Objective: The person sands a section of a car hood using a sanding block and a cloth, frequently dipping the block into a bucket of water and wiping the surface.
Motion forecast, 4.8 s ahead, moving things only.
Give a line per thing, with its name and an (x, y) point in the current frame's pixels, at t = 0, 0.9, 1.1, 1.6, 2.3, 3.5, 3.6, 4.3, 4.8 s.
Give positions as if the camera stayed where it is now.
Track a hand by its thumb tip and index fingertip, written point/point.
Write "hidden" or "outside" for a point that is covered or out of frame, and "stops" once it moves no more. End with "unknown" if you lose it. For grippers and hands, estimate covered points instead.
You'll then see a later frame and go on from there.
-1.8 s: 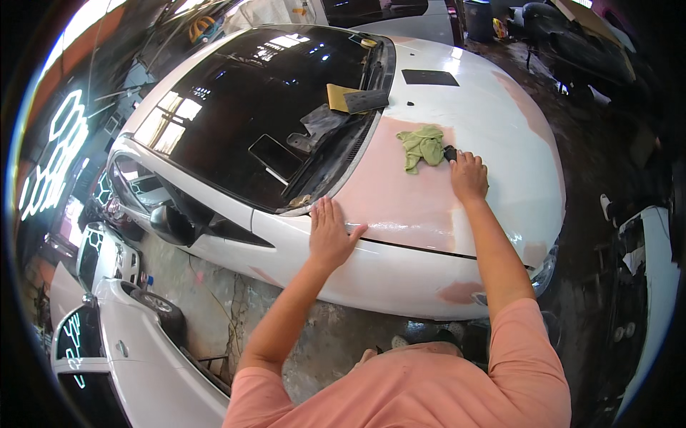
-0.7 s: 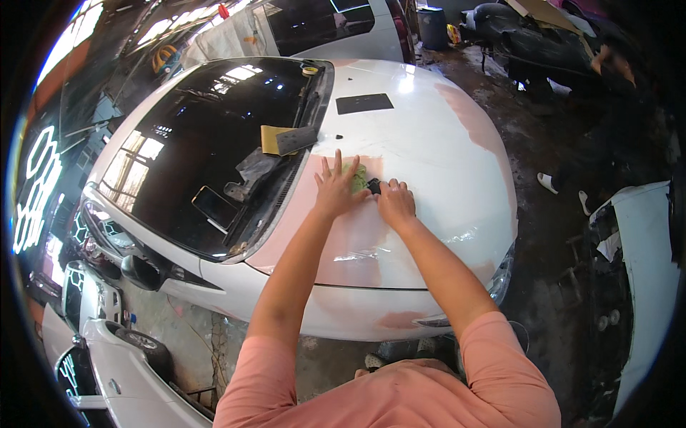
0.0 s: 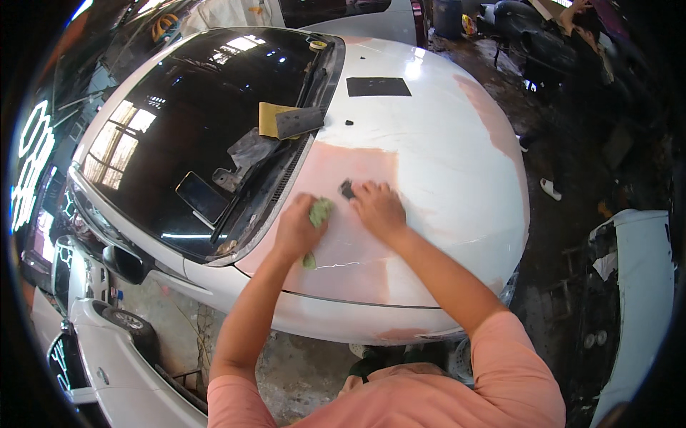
green cloth: (317, 216) (321, 232) (340, 231) (351, 143) (333, 240) (333, 245) (336, 244) stops
dark sanding block: (350, 193) (350, 189) (353, 152) (348, 154) (342, 156) (334, 159) (338, 144) (328, 146) (323, 161)
black sandpaper sheet: (349, 192) (348, 188) (353, 152) (348, 154) (342, 156) (334, 159) (338, 144) (328, 146) (323, 161)
left hand: (325, 220)/(318, 204) (318, 250)/(322, 228) (336, 243)/(338, 226) (344, 153)/(346, 139) (321, 253)/(332, 232) (319, 253)/(324, 237) stops
right hand: (353, 203)/(355, 189) (353, 196)/(354, 183) (356, 159)/(358, 147) (336, 184)/(339, 174) (349, 161)/(344, 148) (341, 167)/(337, 154) (342, 153)/(340, 140) (332, 149)/(327, 138) (328, 166)/(323, 156)

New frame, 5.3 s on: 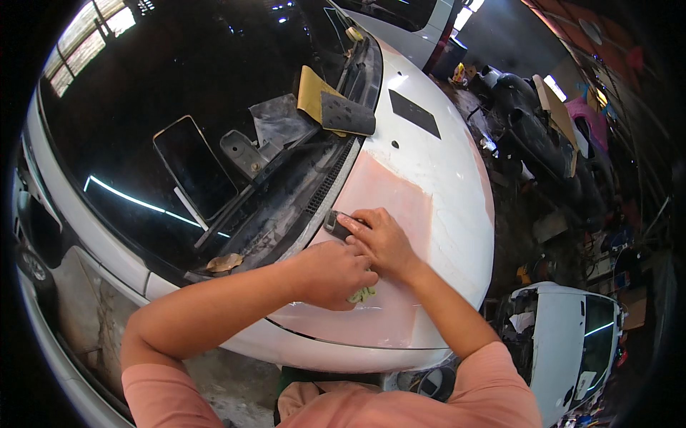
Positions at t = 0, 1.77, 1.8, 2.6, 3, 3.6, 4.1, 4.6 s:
green cloth: (361, 293) (379, 314) (375, 314) (371, 283) (375, 250) (331, 262) (381, 161) (396, 290)
dark sanding block: (340, 226) (368, 181) (356, 198) (350, 213) (400, 240) (455, 271) (448, 270) (446, 268)
black sandpaper sheet: (342, 228) (368, 182) (356, 198) (352, 215) (400, 241) (453, 270) (447, 270) (445, 267)
left hand: (349, 302)/(357, 283) (364, 321)/(369, 302) (361, 321)/(366, 302) (357, 290)/(360, 271) (372, 261)/(380, 237) (335, 269)/(340, 248) (387, 170)/(391, 157) (394, 294)/(410, 281)
right hand: (351, 239)/(342, 221) (366, 199)/(367, 186) (359, 207)/(360, 193) (353, 216)/(355, 204) (356, 236)/(360, 221) (441, 274)/(451, 264) (433, 276)/(444, 266) (434, 271)/(442, 261)

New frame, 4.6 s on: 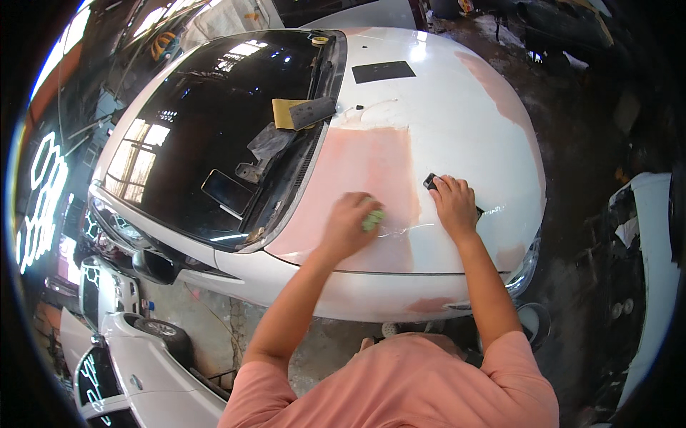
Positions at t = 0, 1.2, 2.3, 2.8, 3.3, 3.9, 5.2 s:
green cloth: (371, 219) (291, 251) (327, 350) (348, 345) (353, 340) (349, 339) (427, 197)
dark sanding block: (435, 185) (434, 185) (381, 172) (381, 172) (381, 172) (381, 172) (392, 167)
black sandpaper sheet: (435, 185) (433, 185) (384, 168) (384, 168) (384, 168) (384, 168) (394, 163)
left hand: (374, 224)/(379, 207) (298, 254)/(285, 236) (331, 356)/(324, 341) (351, 349)/(345, 335) (356, 346)/(352, 331) (350, 343)/(347, 327) (380, 166)/(379, 147)
right hand: (432, 193)/(436, 181) (429, 191)/(433, 181) (311, 284)/(291, 251) (359, 295)/(334, 262) unknown

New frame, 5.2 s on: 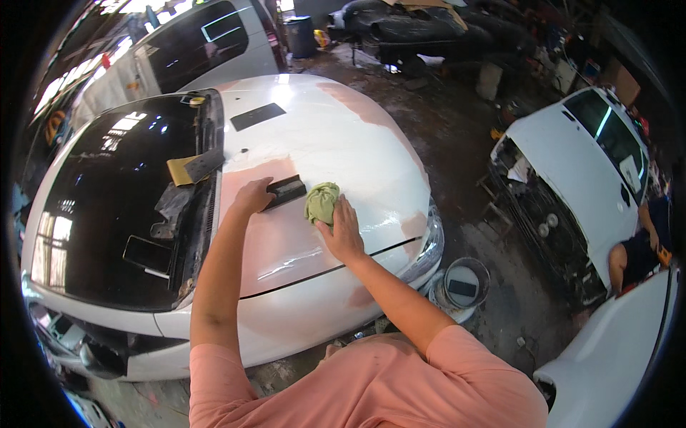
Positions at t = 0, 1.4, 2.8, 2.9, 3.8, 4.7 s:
green cloth: (322, 203) (334, 209) stops
dark sanding block: (284, 193) (313, 213) (325, 221) (322, 220) (306, 208) (458, 272)
black sandpaper sheet: (285, 189) (208, 150) (199, 140) (199, 140) hidden hidden
worn dark gray sandpaper sheet: (205, 164) (205, 164) (205, 164) (205, 164) (194, 150) (427, 301)
left hand: (274, 194)/(268, 178) (201, 145)/(204, 146) (259, 138)/(248, 127) (243, 144)/(234, 135) (182, 157)/(193, 146) (414, 295)/(417, 287)
right hand: (317, 223)/(341, 196) (307, 229)/(305, 224) (317, 234)/(317, 228) (314, 234)/(314, 228) (306, 231)/(305, 224) (445, 289)/(443, 286)

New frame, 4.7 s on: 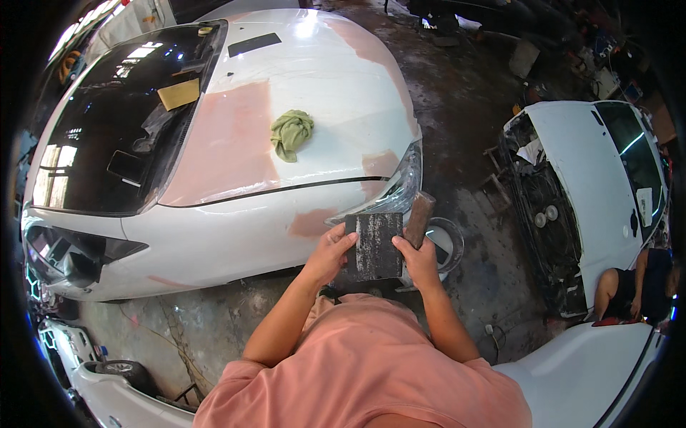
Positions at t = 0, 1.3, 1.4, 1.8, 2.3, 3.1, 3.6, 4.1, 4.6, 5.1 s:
green cloth: (290, 134) (290, 134) (290, 134) (290, 134) (305, 129) (416, 260) (419, 254) (422, 247) (399, 193) (229, 150)
dark sanding block: (417, 225) (361, 220) (348, 223) (290, 190) (379, 217) hidden hidden (440, 238) (436, 214) (259, 106)
worn dark gray sandpaper sheet: (374, 246) (362, 215) (352, 218) (285, 186) (379, 212) hidden hidden (441, 236) (436, 214) (256, 104)
left hand: (356, 234)/(363, 227) (359, 226)/(357, 214) (344, 222)/(342, 209) (300, 191)/(299, 183) (319, 150)/(314, 116) (416, 265)/(418, 257) (403, 267)/(397, 257) (423, 248)/(425, 237) (395, 201)/(400, 183) (233, 166)/(234, 135)
right hand: (394, 238)/(397, 235) (366, 245)/(380, 218) (372, 225)/(386, 197) (306, 213)/(295, 181) (377, 211)/(384, 202) (430, 241)/(431, 241) (425, 235)/(423, 234) (440, 249)/(442, 249) (433, 216)/(439, 206) (255, 112)/(264, 100)

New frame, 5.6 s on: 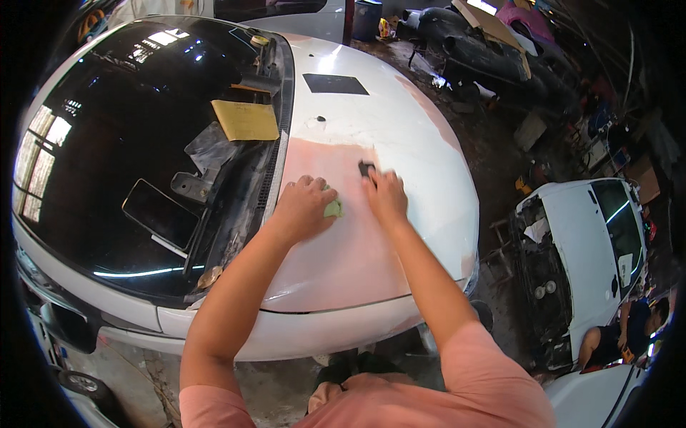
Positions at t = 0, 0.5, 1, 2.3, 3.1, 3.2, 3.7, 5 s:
green cloth: (331, 207) (340, 206) (306, 197) (317, 200) (326, 209) stops
dark sanding block: (369, 171) (375, 149) (372, 156) (370, 171) (365, 155) (360, 166) (355, 222) (355, 169)
worn dark gray sandpaper sheet: (367, 169) (373, 147) (370, 156) (368, 170) (363, 154) (357, 164) (352, 220) (354, 167)
left hand: (331, 222)/(330, 200) (345, 224)/(340, 198) (348, 213)/(347, 199) (344, 213)/(342, 200) (334, 223)/(331, 206) (330, 223)/(328, 206) (326, 225)/(322, 206) (324, 223)/(321, 207)
right hand: (365, 181)/(370, 173) (375, 156)/(380, 149) (374, 165)/(379, 157) (372, 179)/(376, 170) (366, 172)/(370, 164) (361, 182)/(364, 172) (355, 218)/(358, 205) (359, 185)/(362, 174)

